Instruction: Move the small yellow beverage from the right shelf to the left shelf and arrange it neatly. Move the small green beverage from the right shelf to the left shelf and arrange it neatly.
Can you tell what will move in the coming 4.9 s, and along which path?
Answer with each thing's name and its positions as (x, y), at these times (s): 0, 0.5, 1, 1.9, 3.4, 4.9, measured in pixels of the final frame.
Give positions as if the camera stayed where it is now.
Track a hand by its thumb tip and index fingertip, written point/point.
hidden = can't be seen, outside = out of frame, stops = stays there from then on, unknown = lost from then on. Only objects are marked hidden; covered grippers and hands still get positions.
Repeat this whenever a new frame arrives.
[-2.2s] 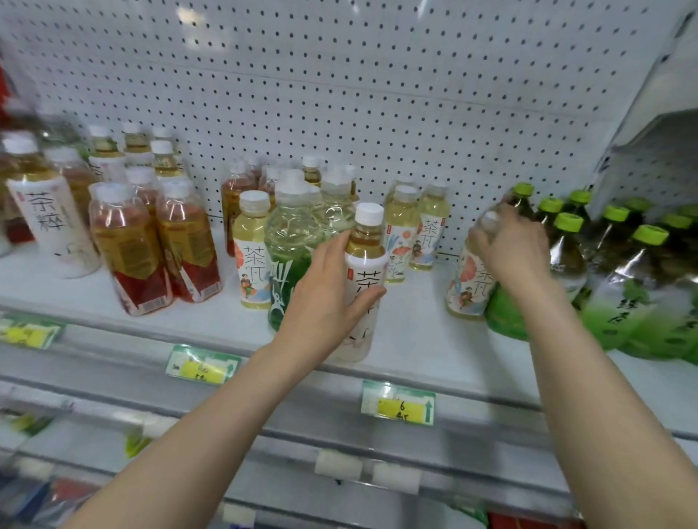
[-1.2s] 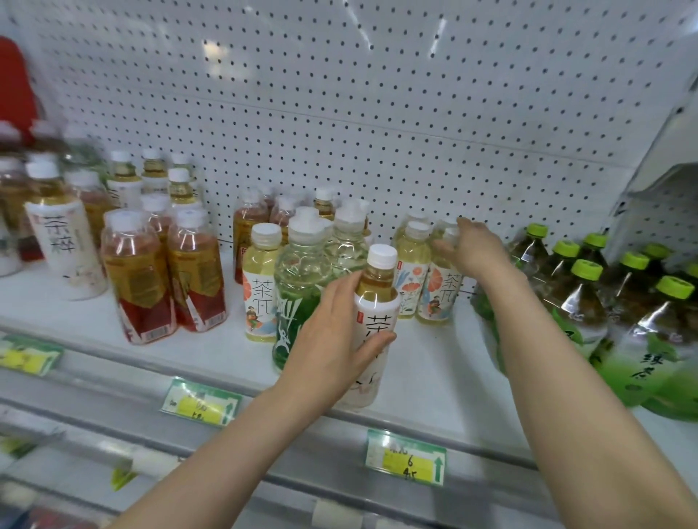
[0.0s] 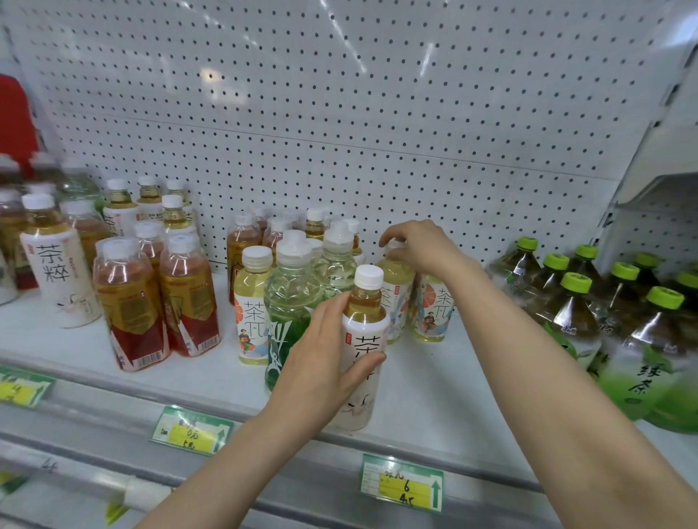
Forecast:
small yellow tea bottle with illustrated label: (434, 302) (434, 302) (442, 281) (449, 266) stops
small yellow tea bottle with illustrated label: (254, 308) (254, 308) (254, 308) (254, 305) (442, 326) (454, 316)
small yellow tea bottle with illustrated label: (89, 231) (89, 231) (89, 231) (89, 231) (89, 231) (210, 327)
white-label tea bottle: (361, 347) (360, 348) (361, 346) (371, 316) (385, 314) (472, 314)
left hand: (387, 350)/(358, 283) (385, 350)/(356, 284) (386, 350)/(356, 284) (274, 309)/(248, 272) (382, 348)/(382, 287) (180, 279)/(180, 255)
right hand: (390, 250)/(382, 241) (401, 258)/(397, 232) (407, 298)/(463, 267) (361, 299)/(385, 273) (428, 306)/(457, 277) (333, 287)/(344, 258)

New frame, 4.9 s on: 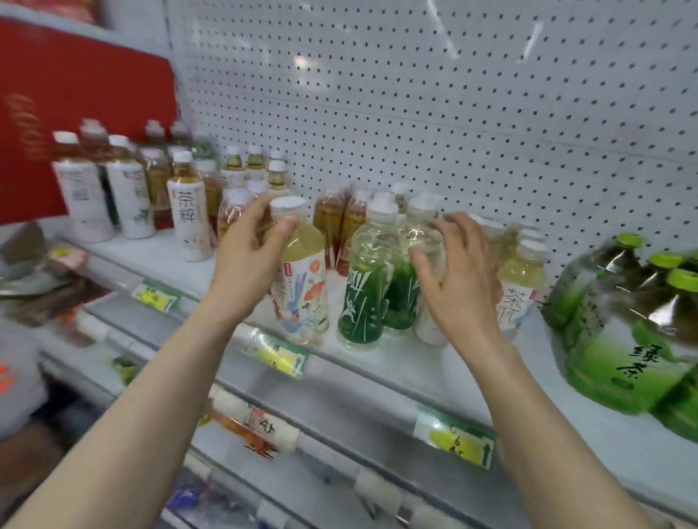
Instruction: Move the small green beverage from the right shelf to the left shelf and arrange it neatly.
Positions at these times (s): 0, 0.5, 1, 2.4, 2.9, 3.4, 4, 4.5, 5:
small yellow tea bottle with illustrated label: (298, 273) (465, 315) (539, 333) (516, 299) (526, 290) (526, 290) hidden hidden hidden
white-label tea bottle: (434, 300) (434, 300) (434, 300) (434, 300) (458, 286) (435, 281) (134, 207) (165, 209) (188, 209)
green sports drink bottle: (369, 273) (369, 273) (369, 273) (369, 273) (375, 272) (313, 244) (57, 222) (91, 194) (120, 183)
left hand: (293, 217)/(292, 200) (512, 274)/(487, 237) (516, 268)/(540, 224) (451, 264)/(476, 220) (395, 287)/(354, 240) (330, 244)/(295, 220) (83, 228)/(71, 206) (115, 201)/(112, 184) (146, 196)/(141, 173)
right hand: (415, 245)/(427, 223) (467, 314)/(489, 273) (545, 327)/(581, 290) (517, 264)/(544, 228) (440, 268)/(464, 243) (413, 255)/(449, 222) (146, 172)/(188, 156) (168, 194)/(198, 179) (196, 175)/(217, 167)

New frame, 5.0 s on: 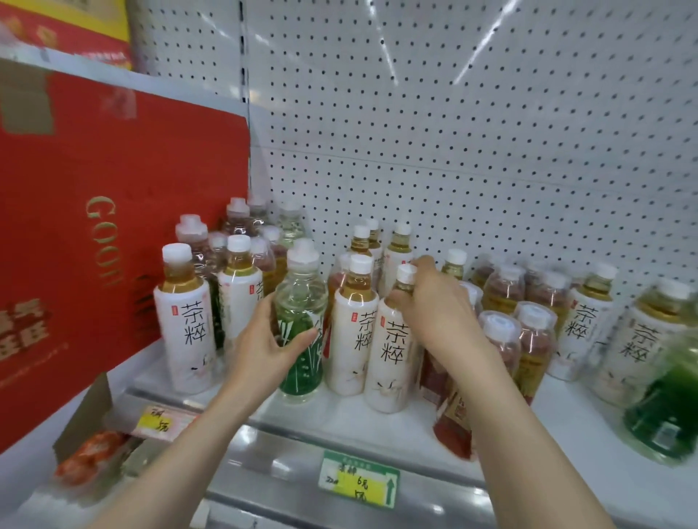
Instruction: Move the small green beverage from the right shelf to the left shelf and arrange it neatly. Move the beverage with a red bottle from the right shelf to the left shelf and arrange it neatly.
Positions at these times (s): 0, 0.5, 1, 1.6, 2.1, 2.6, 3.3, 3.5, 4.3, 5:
white-label tea bottle: (394, 342) (387, 274) (390, 280) stops
green sports drink bottle: (300, 322) (302, 323) (297, 322) (307, 266) stops
white-label tea bottle: (353, 327) (353, 327) (353, 327) (353, 327) (353, 327) (365, 327) (372, 305) (348, 293) stops
red and gold drink bottle: (338, 289) (338, 289) (338, 289) (338, 289) (338, 289) (338, 289) (325, 313) (304, 324) (413, 362) (505, 363)
red and gold drink bottle: (480, 382) (480, 382) (480, 382) (480, 382) (480, 382) (480, 382) (480, 382) (480, 382) (482, 385) (555, 371)
red and gold drink bottle: (530, 354) (530, 354) (530, 354) (530, 354) (530, 354) (530, 354) (530, 354) (530, 354) (531, 325) (550, 313)
red and gold drink bottle: (458, 318) (458, 318) (458, 318) (458, 318) (458, 318) (458, 318) (458, 318) (458, 318) (458, 318) (489, 301)
left hand: (322, 328)/(285, 288) (317, 329)/(284, 282) (307, 327)/(266, 262) (218, 294)/(193, 235) (247, 293)/(238, 243) (260, 314)/(257, 265) (344, 306)/(330, 264) (323, 319)/(310, 273) (441, 363)/(417, 303) (525, 351)/(488, 299)
right hand: (393, 291)/(412, 274) (383, 250)/(400, 237) (271, 237)/(284, 250) (301, 226)/(302, 210) (324, 191)/(323, 183) (358, 276)/(380, 253) (366, 265)/(378, 263) (335, 255)/(361, 251) (478, 342)/(537, 329) (550, 333)/(586, 311)

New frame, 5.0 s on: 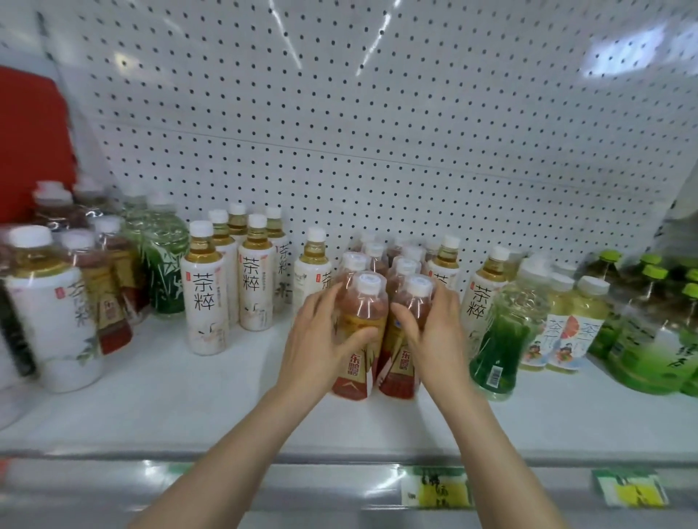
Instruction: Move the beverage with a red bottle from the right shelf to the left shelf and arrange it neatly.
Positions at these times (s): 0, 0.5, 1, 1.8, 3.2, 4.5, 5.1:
white-label tea bottle: (205, 290) (205, 290) (203, 282) (210, 290) (164, 245) stops
red and gold drink bottle: (349, 278) (347, 294) stops
white-label tea bottle: (312, 278) (308, 296) (263, 324) (245, 291) (221, 249) stops
white-label tea bottle: outside outside outside outside (167, 318) (173, 290) (173, 290)
white-label tea bottle: (55, 312) (55, 312) (55, 312) (55, 312) (224, 318) (238, 307) (238, 307)
red and gold drink bottle: (96, 292) (96, 292) (96, 292) (96, 292) (96, 292) (78, 293) (131, 353)
red and gold drink bottle: (122, 267) (122, 267) (122, 267) (122, 267) (122, 267) (122, 267) (108, 275)
left hand: (372, 322)/(343, 276) (322, 282)/(296, 253) (240, 327)/(217, 271) (206, 302)/(194, 260) (177, 324)/(172, 269) outside (97, 263)/(90, 207)
right hand: (396, 303)/(427, 278) (399, 304)/(425, 283) (242, 296)/(261, 271) (225, 266)/(250, 254) (217, 285)/(224, 263) (39, 281)/(104, 248) (91, 345)/(155, 292)

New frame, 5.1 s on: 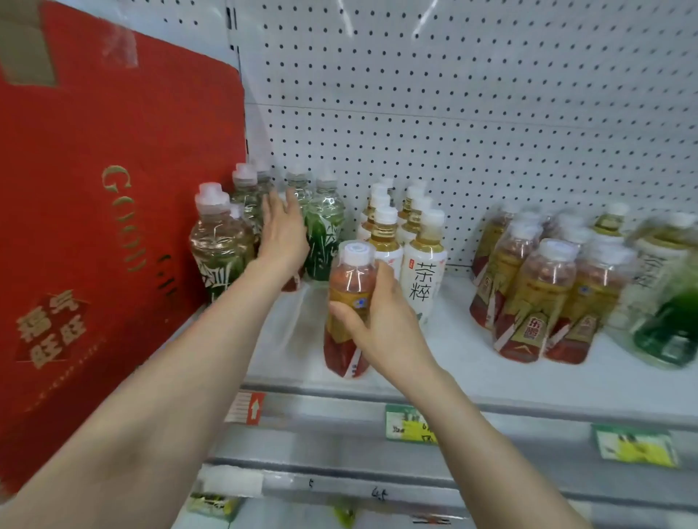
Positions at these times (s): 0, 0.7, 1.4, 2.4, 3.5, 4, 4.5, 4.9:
green sports drink bottle: (671, 316) (671, 316) (671, 316) (671, 316) (671, 316) (671, 316) outside outside
red and gold drink bottle: (351, 310) (363, 306) (635, 332) (610, 291) (653, 321) (634, 306) stops
red and gold drink bottle: (286, 245) (300, 268) (559, 326) (604, 337) (588, 304) stops
white-label tea bottle: (652, 267) (652, 267) (652, 267) (652, 267) (652, 267) (652, 267) (652, 267) (669, 280)
left hand: (290, 234)/(283, 184) (311, 237)/(278, 202) (609, 282)/(563, 241) (666, 322)/(612, 252) (577, 280)/(570, 238) (591, 284)/(583, 243) outside outside/(691, 226)
right hand: (333, 302)/(367, 258) (347, 299)/(380, 265) (677, 312)/(676, 277) (635, 259)/(638, 236) (685, 281)/(690, 249) outside outside outside

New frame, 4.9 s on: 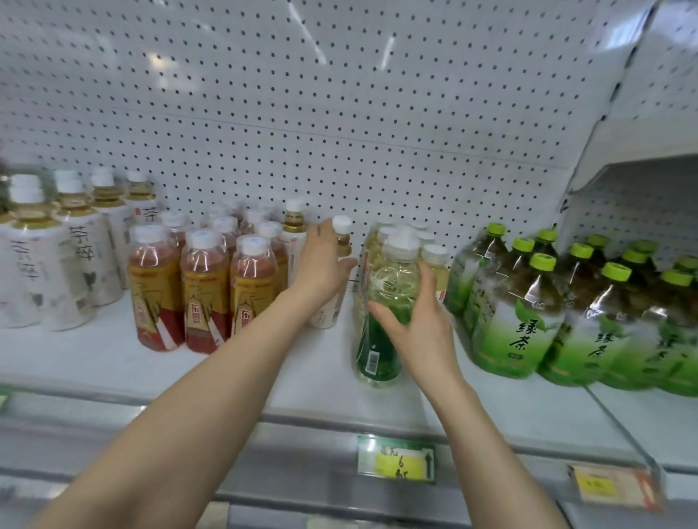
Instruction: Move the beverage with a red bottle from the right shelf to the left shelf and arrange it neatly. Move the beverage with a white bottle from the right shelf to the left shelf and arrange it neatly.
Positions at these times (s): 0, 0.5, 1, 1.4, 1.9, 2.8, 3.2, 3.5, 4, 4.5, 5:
green sports drink bottle: (389, 308) (339, 289) (37, 273) (7, 262) outside outside stops
white-label tea bottle: (333, 275) (239, 302) outside outside outside stops
white-label tea bottle: (292, 235) (292, 235) (292, 235) (292, 235) (292, 235) (292, 235) (292, 235) (292, 235) (292, 235) (309, 282) (295, 297)
left hand: (356, 257)/(332, 221) (251, 266)/(229, 224) outside outside outside outside outside outside (212, 269)/(220, 244) (214, 278)/(221, 250) (172, 219)/(186, 202)
right hand: (371, 302)/(415, 258) (316, 269)/(368, 219) outside/(78, 188) outside/(48, 191) outside outside outside (74, 225)/(82, 200) (281, 217)/(309, 213) (302, 235)/(324, 243) (291, 181)/(296, 179)

